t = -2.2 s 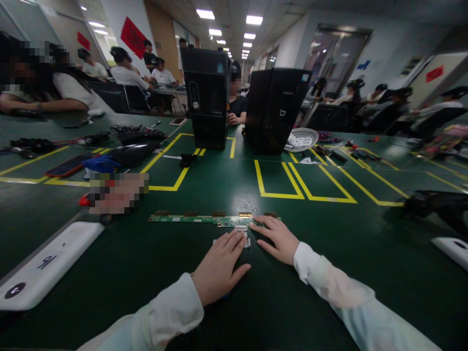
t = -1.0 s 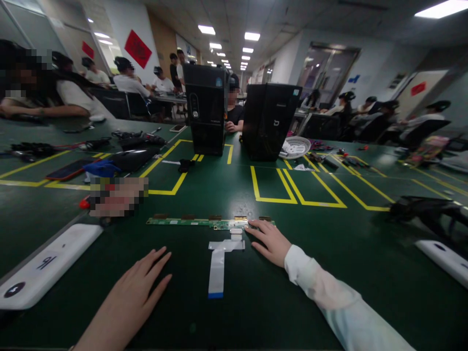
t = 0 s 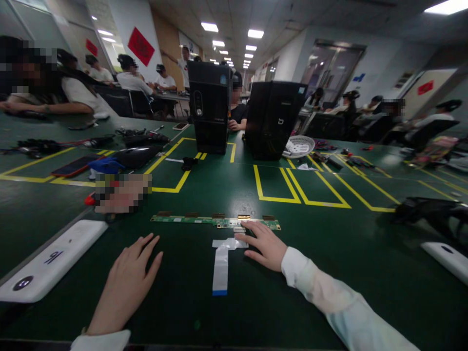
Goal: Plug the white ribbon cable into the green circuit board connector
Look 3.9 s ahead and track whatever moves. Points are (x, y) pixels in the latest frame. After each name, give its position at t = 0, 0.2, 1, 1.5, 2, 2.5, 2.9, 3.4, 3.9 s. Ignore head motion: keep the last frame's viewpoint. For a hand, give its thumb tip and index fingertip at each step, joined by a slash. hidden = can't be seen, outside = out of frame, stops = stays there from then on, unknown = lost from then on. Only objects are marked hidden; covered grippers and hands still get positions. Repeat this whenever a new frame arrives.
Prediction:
white ribbon cable: (222, 256) (223, 256) (312, 275) (363, 283) (357, 254) (353, 232) (350, 218) (352, 224) (312, 205)
long green circuit board: (216, 221) (217, 221) (314, 241) (371, 258) (371, 243) (371, 229) (371, 220) stops
right hand: (244, 253)/(235, 236) (246, 257)/(237, 236) (340, 294)/(330, 266) (398, 314)/(387, 284) unknown

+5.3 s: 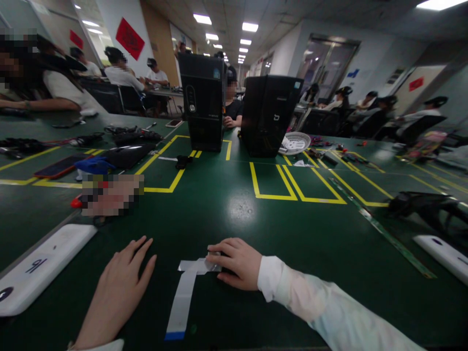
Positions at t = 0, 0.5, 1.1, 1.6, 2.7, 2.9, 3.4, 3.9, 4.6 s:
long green circuit board: (367, 215) (367, 215) (369, 217) (360, 224) (335, 233) (329, 231) (262, 230) (210, 225) (199, 227)
right hand: (218, 278)/(207, 259) (260, 220)/(257, 207) (350, 213)/(365, 218) (347, 229)/(358, 226) (390, 252)/(394, 244) (385, 253)/(386, 242) (318, 238)/(313, 227) (267, 236)/(265, 223) (251, 232)/(243, 226)

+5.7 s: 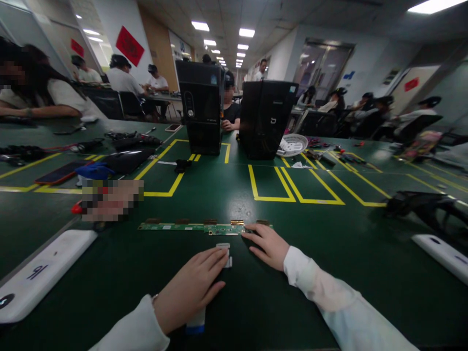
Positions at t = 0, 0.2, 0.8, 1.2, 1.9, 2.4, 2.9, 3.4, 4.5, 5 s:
white ribbon cable: (203, 276) (213, 266) (215, 265) (215, 265) (214, 264) (215, 265) (212, 266) (213, 266) (339, 273) (345, 248)
long green circuit board: (205, 228) (205, 228) (205, 228) (205, 228) (205, 228) (205, 228) (205, 228) (207, 228) (347, 250) (360, 238)
left hand: (222, 282)/(232, 256) (230, 272)/(237, 250) (233, 270)/(239, 248) (233, 268)/(240, 246) (237, 269)/(241, 245) (225, 262)/(232, 240) (141, 283)/(140, 259) (149, 271)/(147, 251) stops
right hand: (251, 247)/(242, 236) (251, 247)/(242, 235) (251, 247)/(242, 235) (251, 247)/(242, 235) (251, 248)/(241, 235) (250, 247)/(241, 234) (242, 257)/(231, 243) (237, 265)/(227, 244) (369, 294)/(357, 269) unknown

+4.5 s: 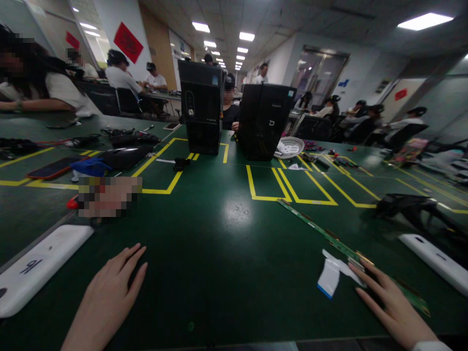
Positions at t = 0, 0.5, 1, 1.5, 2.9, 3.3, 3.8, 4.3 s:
white ribbon cable: (332, 270) (338, 246) (343, 226) (342, 224) (194, 266) (174, 284) stops
long green circuit board: (339, 246) (351, 234) (363, 223) (359, 217) stops

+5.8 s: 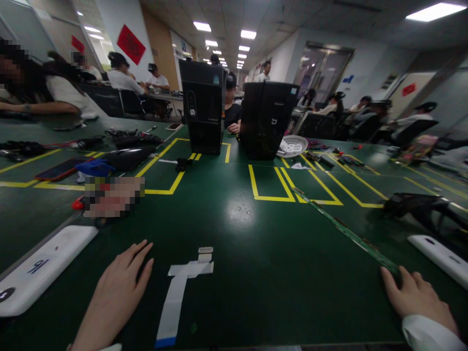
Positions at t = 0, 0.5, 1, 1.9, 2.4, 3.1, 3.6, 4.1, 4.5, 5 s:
white ribbon cable: (178, 286) (178, 286) (178, 286) (178, 286) (178, 286) (178, 286) (178, 286) (205, 266) (216, 258) (215, 255)
long green circuit board: (347, 232) (347, 231) (340, 228) (248, 212) (212, 215) (206, 222) stops
left hand: (152, 263)/(150, 244) (153, 263)/(150, 244) (153, 263)/(151, 244) (152, 262)/(150, 244) (152, 263)/(151, 244) (152, 262)/(150, 243) (194, 274)/(205, 249) (235, 277)/(238, 249) (243, 268)/(241, 241) (245, 268)/(239, 238)
right hand: (385, 268)/(400, 266) (402, 267)/(405, 265) (392, 263)/(393, 259) (296, 231)/(294, 216) (262, 236)/(258, 221) (242, 247)/(239, 226) (243, 245)/(239, 227) (246, 241)/(240, 226) stops

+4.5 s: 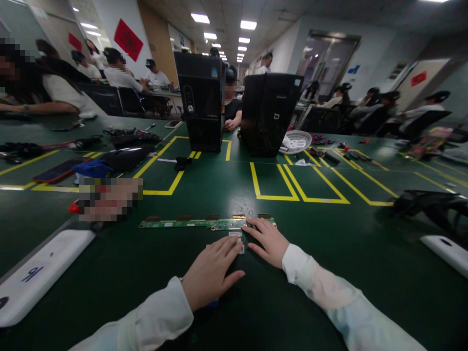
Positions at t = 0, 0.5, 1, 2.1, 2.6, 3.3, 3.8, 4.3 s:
white ribbon cable: (217, 261) (216, 258) (218, 258) (216, 261) (216, 261) (250, 276) (340, 279) (351, 252)
long green circuit board: (208, 224) (208, 224) (208, 224) (208, 224) (208, 224) (241, 235) (347, 249) (376, 249)
left hand: (245, 273)/(242, 244) (247, 273)/(241, 240) (245, 271)/(242, 241) (214, 252)/(214, 232) (136, 284)/(130, 263) stops
right hand: (248, 245)/(242, 228) (248, 244)/(242, 229) (249, 246)/(242, 229) (249, 246)/(242, 228) (238, 259)/(229, 240) (272, 274)/(261, 253) (374, 296)/(357, 272) (373, 278)/(374, 263)

